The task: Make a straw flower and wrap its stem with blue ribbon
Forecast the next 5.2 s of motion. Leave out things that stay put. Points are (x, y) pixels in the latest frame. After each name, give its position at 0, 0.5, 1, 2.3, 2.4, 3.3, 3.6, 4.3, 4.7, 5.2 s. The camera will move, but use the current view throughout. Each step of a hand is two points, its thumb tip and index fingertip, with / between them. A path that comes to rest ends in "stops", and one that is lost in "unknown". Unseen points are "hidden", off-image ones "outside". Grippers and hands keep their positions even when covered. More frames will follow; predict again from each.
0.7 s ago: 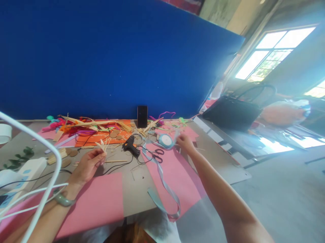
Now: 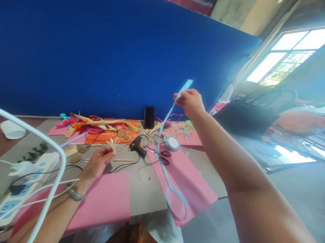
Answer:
straw flower: (113, 146) (113, 146) (113, 142) (123, 146) (123, 146) (122, 145) (122, 145) (119, 144) stops
light blue ribbon: (162, 130) (165, 129) (144, 164) (153, 151) (153, 151) (152, 152) (151, 152) (138, 168) stops
left hand: (115, 152)/(113, 154) (116, 152)/(114, 153) (115, 149)/(113, 150) (120, 154)/(119, 149) (120, 153)/(118, 150) (119, 152)/(118, 151) (119, 152)/(119, 152) (117, 150)/(117, 151) stops
right hand: (180, 94)/(184, 92) (155, 100)/(158, 102) (128, 153)/(131, 154) (124, 151)/(124, 154) (124, 151)/(124, 153) (124, 153)/(121, 152) (121, 154)/(119, 155) (136, 137)/(135, 136) (143, 137)/(143, 139) (142, 150)/(140, 143)

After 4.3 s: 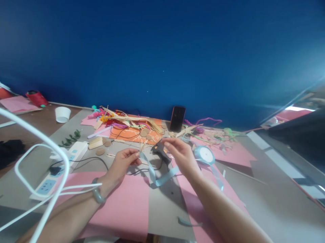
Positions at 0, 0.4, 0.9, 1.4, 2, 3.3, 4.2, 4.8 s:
light blue ribbon: (161, 180) (164, 180) (163, 181) (164, 176) (157, 188) (152, 188) stops
black hot glue gun: (160, 150) (160, 150) (159, 149) (175, 139) (151, 155) stops
right hand: (164, 144)/(162, 142) (171, 144)/(170, 145) (166, 157)/(164, 148) (174, 145)/(175, 147) (156, 161)/(165, 169) (154, 160)/(163, 169) (155, 161)/(162, 170) (154, 162)/(160, 169)

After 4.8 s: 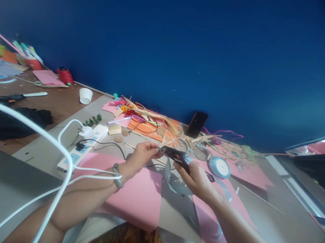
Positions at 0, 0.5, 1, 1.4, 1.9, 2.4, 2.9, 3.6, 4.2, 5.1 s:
light blue ribbon: (173, 187) (173, 187) (173, 188) (174, 188) (177, 188) (191, 179) (180, 189) (177, 184) stops
black hot glue gun: (176, 155) (177, 155) (176, 156) (177, 156) (186, 160) (202, 153) (185, 146) (188, 150) stops
left hand: (162, 149)/(159, 147) (163, 149)/(161, 147) (163, 149)/(161, 148) (163, 149)/(161, 147) (162, 149)/(160, 147) (161, 149)/(159, 147) (162, 149)/(159, 147) (163, 150)/(161, 148) (162, 151)/(163, 151) (161, 151)/(158, 154)
right hand: (175, 162)/(180, 171) (176, 162)/(180, 170) (175, 163)/(178, 170) (177, 164)/(179, 170) (185, 166)/(187, 171) (203, 162)/(203, 154) (185, 153)/(185, 147) (165, 150)/(162, 153) (166, 149)/(165, 156) (164, 151)/(163, 157)

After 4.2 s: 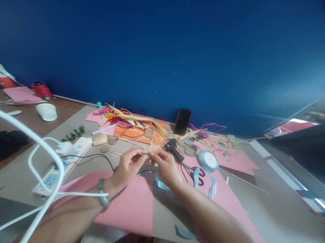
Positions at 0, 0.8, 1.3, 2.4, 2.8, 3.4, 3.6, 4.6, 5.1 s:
left hand: (146, 155)/(147, 155) (146, 155)/(144, 158) (147, 155)/(144, 159) (148, 157)/(146, 161) (147, 160)/(145, 162) (147, 158)/(145, 162) (145, 160)/(144, 162) (147, 158)/(145, 158) (148, 158)/(147, 155)
right hand: (150, 152)/(150, 159) (149, 154)/(149, 161) (148, 157)/(148, 159) (151, 155)/(151, 160) (150, 156)/(150, 161) (149, 156)/(150, 161) (149, 156)/(149, 161) (150, 159)/(151, 164) (150, 160)/(151, 164)

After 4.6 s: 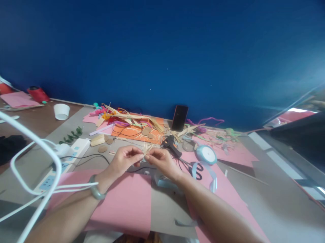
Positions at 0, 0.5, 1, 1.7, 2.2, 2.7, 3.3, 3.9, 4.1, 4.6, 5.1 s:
right hand: (145, 156)/(147, 161) (146, 157)/(148, 161) (145, 157)/(146, 162) (146, 154)/(148, 160) (147, 152)/(150, 157) (146, 152)/(146, 155) (144, 154)/(146, 157) (148, 151)/(148, 154) (147, 151)/(147, 155) (145, 153)/(145, 156) (145, 154)/(148, 160)

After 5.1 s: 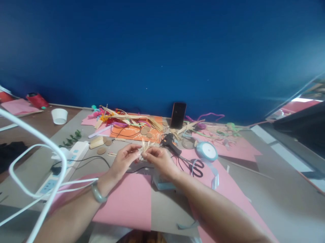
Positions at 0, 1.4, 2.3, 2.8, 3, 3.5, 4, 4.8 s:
straw flower: (145, 148) (138, 150) (136, 149) (139, 148) (139, 149) (137, 146) (137, 147) (135, 144)
light blue ribbon: (162, 186) (168, 186) (164, 181) (164, 181) (164, 180) (152, 159) stops
left hand: (141, 153)/(142, 150) (142, 158)/(142, 159) (141, 153)/(137, 157) (140, 156)/(143, 155) (141, 157)/(141, 158) (141, 154)/(138, 156) (142, 155)/(140, 156) (139, 152)/(137, 156)

